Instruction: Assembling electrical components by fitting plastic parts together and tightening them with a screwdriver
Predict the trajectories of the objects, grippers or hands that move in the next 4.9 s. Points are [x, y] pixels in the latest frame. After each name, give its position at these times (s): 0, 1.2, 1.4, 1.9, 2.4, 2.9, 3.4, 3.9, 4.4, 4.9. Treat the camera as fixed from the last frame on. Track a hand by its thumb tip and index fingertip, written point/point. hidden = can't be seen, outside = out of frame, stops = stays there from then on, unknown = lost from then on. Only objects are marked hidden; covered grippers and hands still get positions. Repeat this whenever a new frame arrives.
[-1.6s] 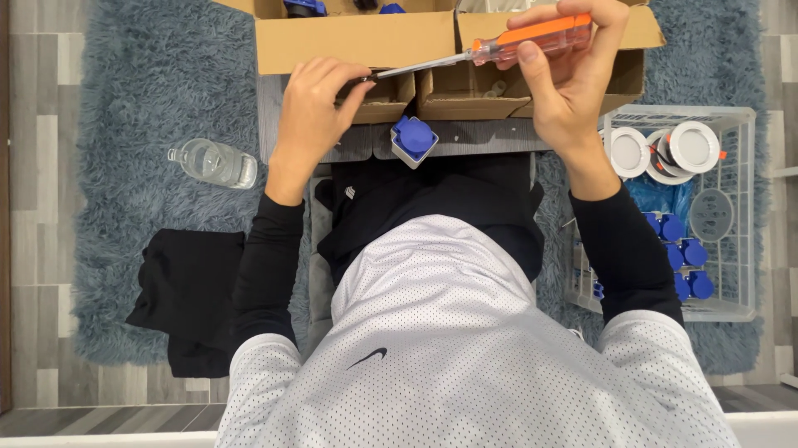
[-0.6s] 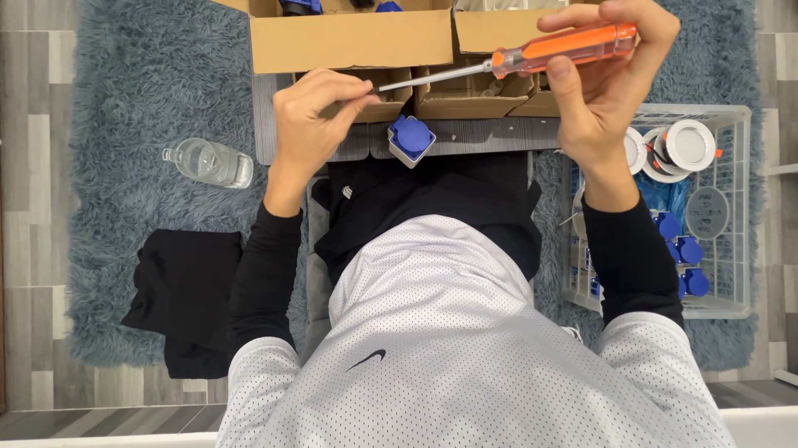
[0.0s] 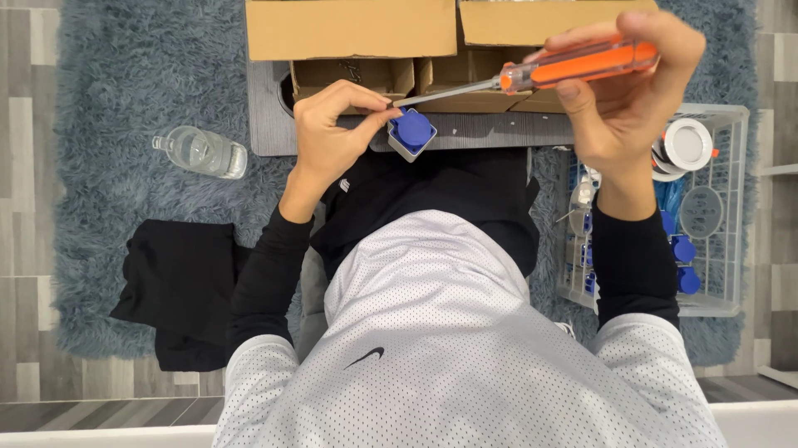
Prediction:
orange-handled screwdriver: [520, 77] [473, 65] [474, 63] [465, 63] [468, 64] [463, 62] [466, 71] [464, 67] [459, 72] [461, 66]
small dark screw: [389, 106] [436, 127] [437, 127] hidden hidden hidden hidden hidden hidden hidden
left hand: [396, 112]/[384, 108] [427, 159]/[422, 123] stops
right hand: [556, 76]/[627, 30] [468, 61]/outside [452, 55]/outside [472, 74]/outside [443, 65]/outside [447, 68]/outside [484, 81]/[457, 0] [425, 53]/[462, 10] [458, 89]/[448, 1] [454, 78]/outside

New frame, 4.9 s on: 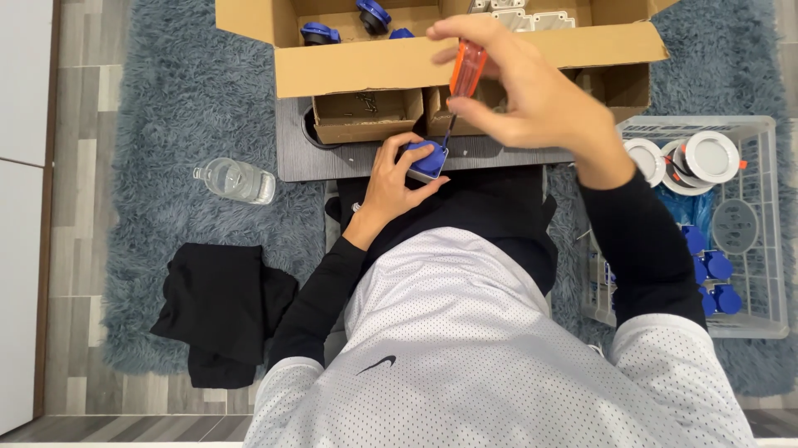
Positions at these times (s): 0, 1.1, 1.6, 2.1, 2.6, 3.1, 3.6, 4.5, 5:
orange-handled screwdriver: [460, 93] [455, 91] [453, 91] [451, 81] [473, 75] [435, 90] [419, 91] [462, 75] [467, 72]
left hand: [444, 178]/[430, 147] [442, 173]/[428, 143] [441, 170]/[426, 140] [438, 165]/[426, 134] [439, 166]/[423, 136] [440, 170]/[427, 140] [442, 169]/[427, 137] [367, 108]/[364, 91] [361, 107]/[360, 97]
right hand: [456, 104]/[439, 30] [454, 105]/[435, 30] [460, 104]/[429, 21] [433, 85]/[438, 9] [465, 67]/outside [452, 87]/[492, 52] [424, 97]/[443, 67] [484, 70]/[527, 41] [490, 68]/[534, 36]

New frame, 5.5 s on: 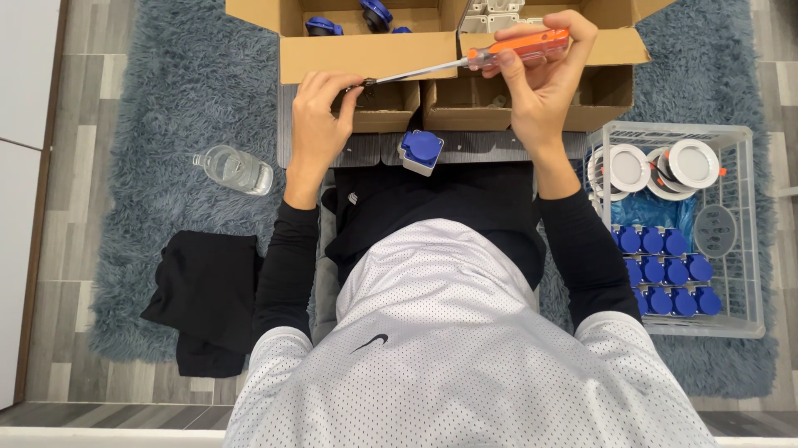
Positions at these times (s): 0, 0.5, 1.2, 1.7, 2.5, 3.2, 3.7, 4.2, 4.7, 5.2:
orange-handled screwdriver: [475, 59] [477, 56] [479, 58] [485, 64] [448, 104] [397, 89] [404, 106] stops
small dark screw: [368, 82] [369, 80] [370, 83] [383, 102] hidden hidden hidden hidden hidden hidden
left hand: [357, 92]/[360, 81] [369, 96]/[368, 87] [366, 94]/[365, 85] [379, 110]/[383, 100] [443, 132]/[457, 88] [413, 98]/[384, 52] [420, 100]/[394, 67] [416, 101]/[415, 60] [432, 120]/[424, 74] [408, 90]/[413, 57]
right hand: [502, 51]/[546, 27] [505, 50]/[552, 24] [505, 52]/[553, 25] [504, 56]/[553, 14] [423, 113]/[442, 57] [447, 118]/[457, 88] [416, 171]/[420, 141] stops

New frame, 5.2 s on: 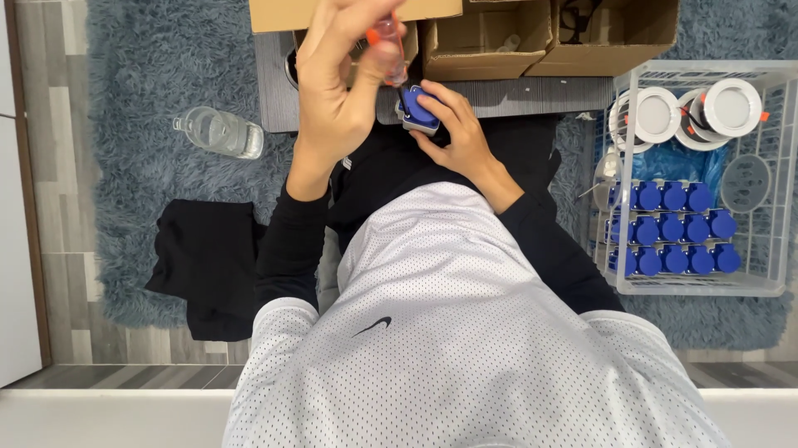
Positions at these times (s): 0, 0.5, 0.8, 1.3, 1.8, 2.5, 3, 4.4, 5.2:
orange-handled screwdriver: [393, 65] [397, 66] [401, 68] [397, 59] [403, 68] [407, 75] [412, 77] [412, 75] [396, 57]
left hand: [397, 40]/outside [381, 38]/[406, 3] [391, 45]/[411, 2] [420, 52]/outside [397, 48]/[413, 1] [403, 56]/[417, 11] [432, 87]/[432, 35] [415, 71]/[431, 30] [410, 73]/outside

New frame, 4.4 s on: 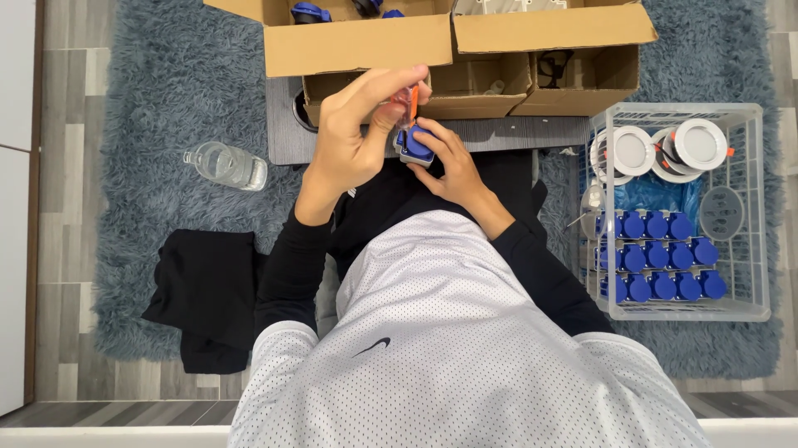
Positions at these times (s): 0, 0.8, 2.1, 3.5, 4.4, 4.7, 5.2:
orange-handled screwdriver: [409, 109] [395, 94] [328, 86] [347, 162] [335, 156] [312, 150] [340, 137]
small dark screw: hidden hidden hidden [443, 142] [424, 163] [400, 152] [398, 151]
left hand: [412, 106]/[425, 72] [407, 108]/[405, 48] [344, 87]/[312, 73] [334, 171]/[251, 155] [325, 164]/[228, 126] [310, 163]/[212, 125] [354, 141]/[276, 102]
right hand: [411, 165]/[415, 132] [412, 166]/[416, 133] [412, 165]/[417, 132] [453, 146]/[454, 136] [431, 167]/[434, 144] [442, 163]/[421, 146] [415, 163]/[410, 137]

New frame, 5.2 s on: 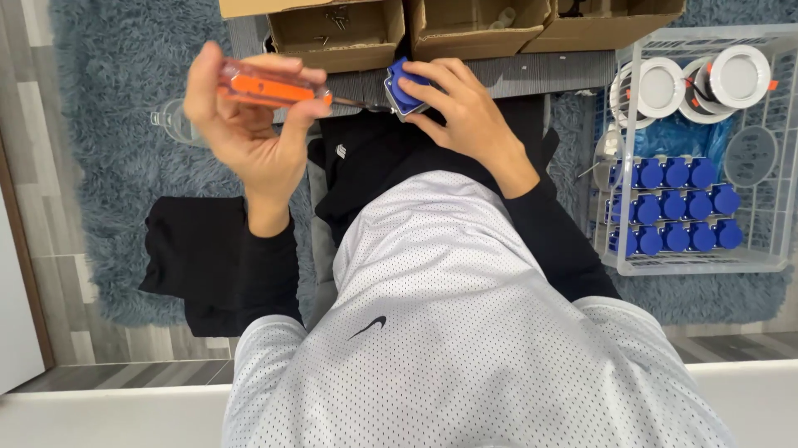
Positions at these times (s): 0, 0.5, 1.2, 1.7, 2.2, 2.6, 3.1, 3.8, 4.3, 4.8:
orange-handled screwdriver: [312, 95] [351, 82] [382, 57] [388, 54] [385, 58] [381, 55] [383, 54] [392, 63] stops
left hand: [331, 98]/[219, 55] [384, 92]/[306, 31] [365, 34]/outside [378, 40]/outside [389, 54]/outside [404, 60]/outside [409, 63]/outside [381, 47]/outside [379, 44]/outside [389, 45]/outside

